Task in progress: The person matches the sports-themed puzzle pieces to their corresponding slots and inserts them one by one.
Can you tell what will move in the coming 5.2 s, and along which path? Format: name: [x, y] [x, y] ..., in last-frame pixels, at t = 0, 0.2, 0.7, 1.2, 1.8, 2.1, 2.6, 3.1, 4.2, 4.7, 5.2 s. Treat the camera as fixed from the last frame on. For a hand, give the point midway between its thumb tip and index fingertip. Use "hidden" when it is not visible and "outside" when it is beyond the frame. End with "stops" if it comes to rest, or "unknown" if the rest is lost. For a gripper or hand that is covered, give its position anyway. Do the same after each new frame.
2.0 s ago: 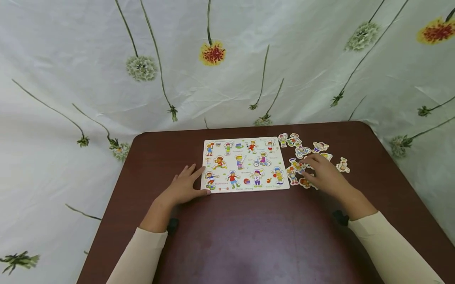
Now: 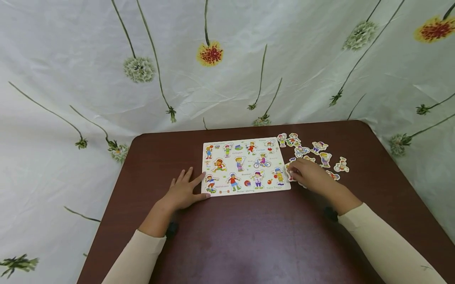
basketball player puzzle piece: [290, 173] [282, 171] [260, 166] [240, 165] [220, 159] [214, 158] [210, 156] stops
right hand: [281, 172] [275, 170] [252, 165] [230, 165] [210, 159] [205, 157] [202, 155] [201, 154] [200, 154] [200, 150] [207, 151]

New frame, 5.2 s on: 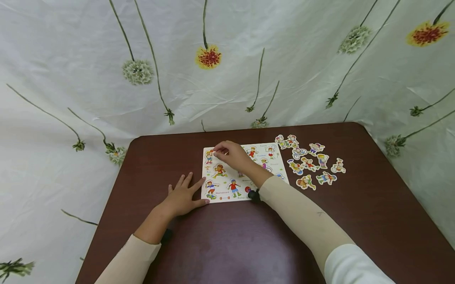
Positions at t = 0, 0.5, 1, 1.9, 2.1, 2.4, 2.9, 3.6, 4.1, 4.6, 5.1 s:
running child puzzle piece: [306, 183] [306, 183] [306, 183] [306, 183] [306, 183] [306, 183] [306, 183] [304, 184] [303, 183] [301, 183] [294, 179]
right hand: [205, 152] [216, 152] [231, 158] [266, 166] [275, 166] [284, 170] [293, 177] [294, 182] [294, 183] [292, 182] [287, 179]

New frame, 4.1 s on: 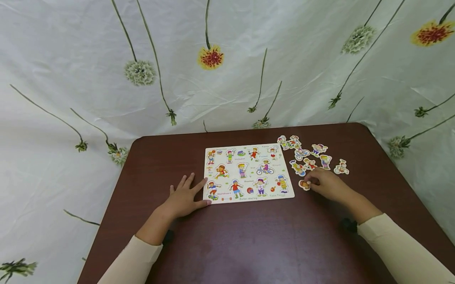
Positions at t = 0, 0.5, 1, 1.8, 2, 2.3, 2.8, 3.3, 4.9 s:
running child puzzle piece: [306, 185] [304, 184] [297, 181] [283, 176] [279, 175] [272, 174] [261, 174] [249, 170] [225, 169]
right hand: [296, 184] [295, 183] [290, 180] [276, 175] [271, 174] [264, 173] [253, 172] [241, 170] [218, 168]

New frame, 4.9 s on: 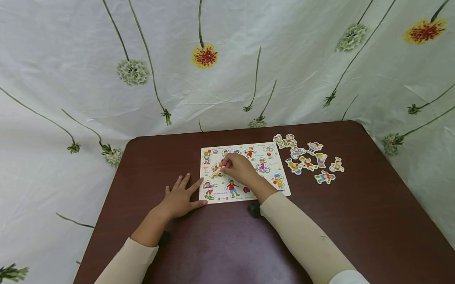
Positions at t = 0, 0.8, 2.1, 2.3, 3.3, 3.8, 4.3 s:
right hand: [213, 168] [208, 170] [209, 171] [209, 170] [216, 163] [229, 160] [247, 157]

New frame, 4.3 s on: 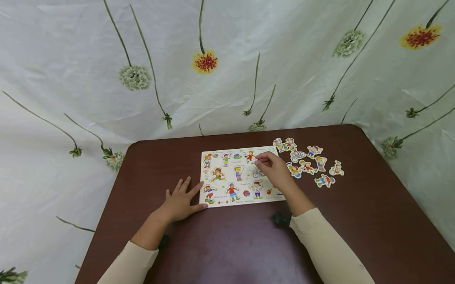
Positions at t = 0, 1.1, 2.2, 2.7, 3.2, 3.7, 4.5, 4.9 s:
yellow-shirted table tennis player puzzle piece: [294, 170] [294, 170] [293, 169] [292, 169] [289, 171] [283, 176] [278, 183] [278, 185]
right hand: [247, 160] [281, 160] [284, 168] [284, 168] [282, 169] [275, 175] [272, 183] [270, 185]

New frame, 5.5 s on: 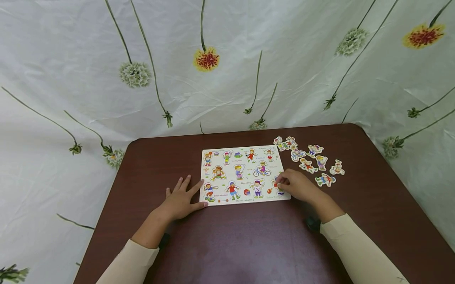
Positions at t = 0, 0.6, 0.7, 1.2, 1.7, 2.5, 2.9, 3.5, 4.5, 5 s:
red-shirted roller skater puzzle piece: [326, 181] [326, 181] [326, 181] [326, 181] [326, 181] [326, 181] [326, 181] [324, 181] [313, 181] [300, 182]
right hand: [269, 185] [269, 184] [269, 184] [275, 177] [287, 174] [311, 171] [314, 176] [314, 178] [303, 178] [290, 180]

